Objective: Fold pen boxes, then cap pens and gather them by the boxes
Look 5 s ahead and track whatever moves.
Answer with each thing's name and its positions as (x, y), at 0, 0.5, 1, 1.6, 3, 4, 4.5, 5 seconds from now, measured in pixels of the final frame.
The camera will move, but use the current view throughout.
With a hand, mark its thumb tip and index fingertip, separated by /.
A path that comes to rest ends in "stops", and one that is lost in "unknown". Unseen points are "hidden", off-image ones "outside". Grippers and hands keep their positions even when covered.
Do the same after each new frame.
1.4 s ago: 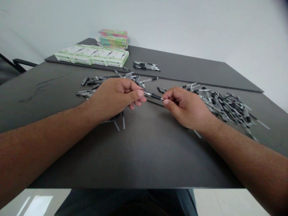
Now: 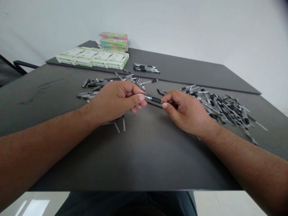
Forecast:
capped black-grip pen: (154, 100) (160, 83) (146, 73) (145, 70) hidden hidden hidden hidden
left hand: (148, 99)/(144, 102) (140, 98)/(138, 102) (141, 102)/(141, 106) (141, 106)/(143, 110) (143, 107)/(142, 110) (142, 107)/(142, 109) (128, 96)/(136, 87) (129, 96)/(136, 88)
right hand: (163, 105)/(162, 106) (166, 86)/(163, 86) (149, 74)/(148, 75) (150, 70)/(150, 71) (175, 97)/(171, 100) (176, 97)/(172, 100) (181, 101)/(176, 102) (180, 106)/(178, 108)

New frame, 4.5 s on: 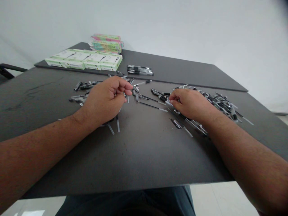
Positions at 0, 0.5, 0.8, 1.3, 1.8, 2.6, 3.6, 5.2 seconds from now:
clear pen barrel with black grip: hidden hidden hidden (171, 88) (164, 103) (163, 102) (167, 92) (166, 94)
thin black ink refill: (153, 107) (153, 107) (153, 107) (153, 107) (153, 107) (133, 88) (140, 91) (139, 90)
left hand: (122, 98)/(129, 89) (123, 98)/(129, 89) (123, 98)/(129, 90) (124, 98)/(132, 91) (123, 98)/(132, 91) (124, 98)/(130, 88) (124, 88)/(122, 89) (121, 87)/(121, 89)
right hand: (174, 101)/(170, 102) (173, 106)/(172, 107) (173, 106)/(173, 109) (175, 93)/(174, 94) (169, 104)/(163, 104) (165, 104)/(162, 105) (170, 95)/(167, 96) (169, 96)/(167, 98)

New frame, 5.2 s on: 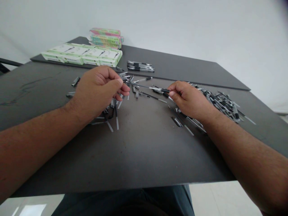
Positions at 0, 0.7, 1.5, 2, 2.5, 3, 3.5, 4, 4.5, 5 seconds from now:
clear pen barrel with black grip: (166, 91) (156, 100) (152, 104) (154, 99) (167, 86) (167, 86) (166, 87) (165, 88) stops
left hand: (120, 83)/(120, 84) (136, 100)/(134, 100) (136, 104)/(137, 105) (131, 97)/(134, 91) (124, 86)/(125, 84) (121, 86)/(123, 85) (118, 90)/(119, 89) (117, 97)/(117, 98) (116, 97)/(118, 98) (117, 97)/(115, 98)
right hand: (170, 93)/(167, 95) (162, 103)/(157, 102) (158, 107)/(154, 107) (160, 103)/(157, 103) (163, 92)/(166, 93) (163, 92)/(166, 94) (164, 94)/(165, 94) (163, 93)/(165, 95) stops

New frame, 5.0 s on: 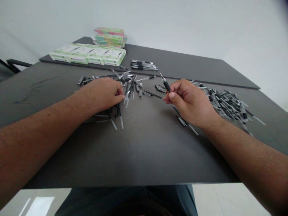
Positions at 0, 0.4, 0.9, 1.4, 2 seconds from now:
clear pen barrel with black grip: (168, 88) (166, 89) (160, 97) (159, 100) (156, 103)
small silver pen tip: hidden hidden (143, 91) (145, 95) (147, 100)
left hand: (121, 96)/(119, 97) (126, 87)/(126, 87) (139, 94)/(140, 91) (141, 96)/(141, 94) (142, 101)/(144, 100)
right hand: (165, 93)/(168, 95) (166, 96)/(168, 96) (165, 103)/(163, 102) (165, 105)/(162, 104) (162, 106)/(158, 107)

